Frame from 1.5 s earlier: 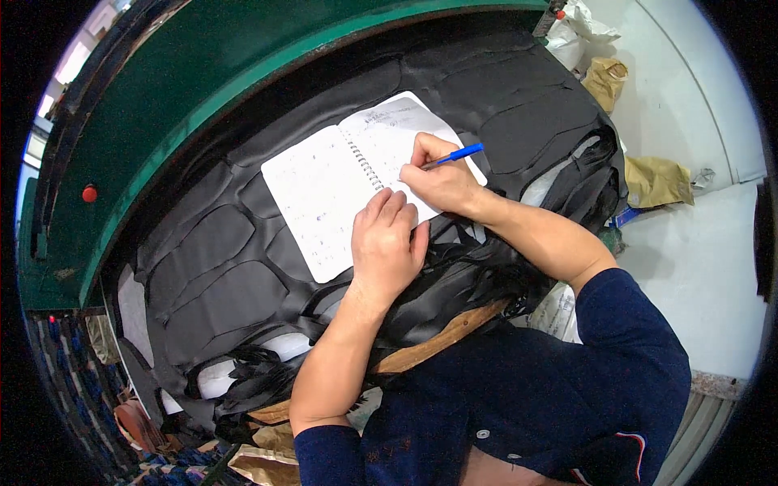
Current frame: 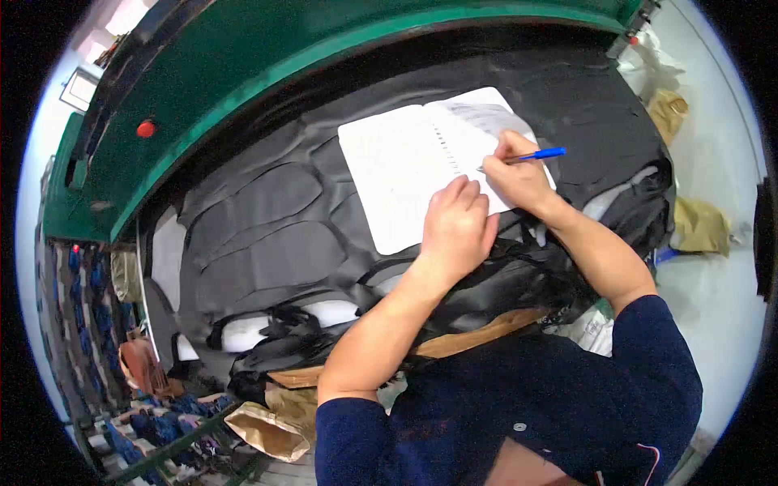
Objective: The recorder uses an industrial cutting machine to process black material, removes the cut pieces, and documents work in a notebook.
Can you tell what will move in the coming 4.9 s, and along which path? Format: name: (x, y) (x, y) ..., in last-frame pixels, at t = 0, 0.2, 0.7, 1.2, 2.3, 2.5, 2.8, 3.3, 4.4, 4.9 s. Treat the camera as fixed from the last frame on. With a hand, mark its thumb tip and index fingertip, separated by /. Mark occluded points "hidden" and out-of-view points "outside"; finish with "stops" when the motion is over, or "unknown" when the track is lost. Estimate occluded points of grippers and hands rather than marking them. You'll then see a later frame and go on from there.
blue ballpoint pen: (525, 158) (521, 157) (522, 156) (528, 155) (523, 154) (523, 153) (536, 147) (532, 148) stops
right hand: (487, 160)/(499, 163) (483, 159)/(498, 163) (483, 160)/(497, 162) (487, 155)/(502, 158) (488, 155)/(502, 159) (488, 155)/(503, 159) (496, 147)/(509, 153) stops

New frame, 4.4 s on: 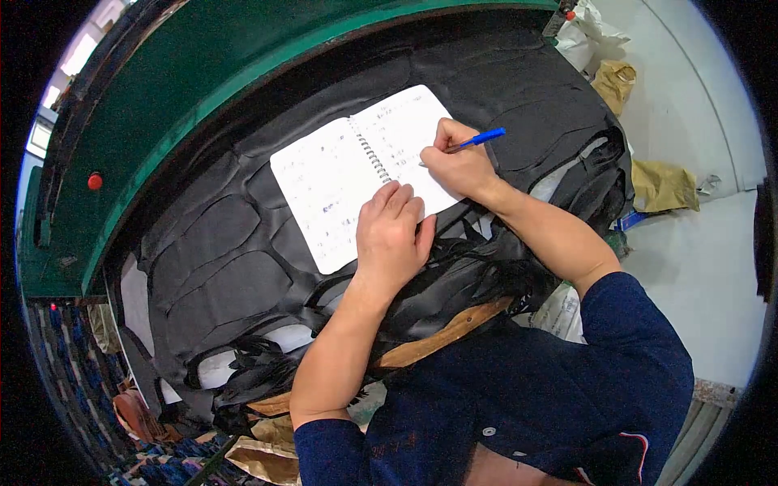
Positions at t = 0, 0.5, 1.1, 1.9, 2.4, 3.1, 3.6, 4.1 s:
white spiral notebook: (374, 168) (374, 168) (374, 168) (376, 171) (377, 157) (408, 171) (411, 139) (498, 34)
blue ballpoint pen: (466, 146) (463, 146) (469, 135) (449, 113) (359, 108) (340, 115) (361, 102) outside
right hand: (425, 152)/(440, 154) (426, 151)/(441, 154) (428, 130)/(432, 130) (415, 123)/(412, 127) (379, 159)/(379, 144) (364, 152)/(361, 154) (485, 105)/(482, 79) (524, 52)/(517, 35)

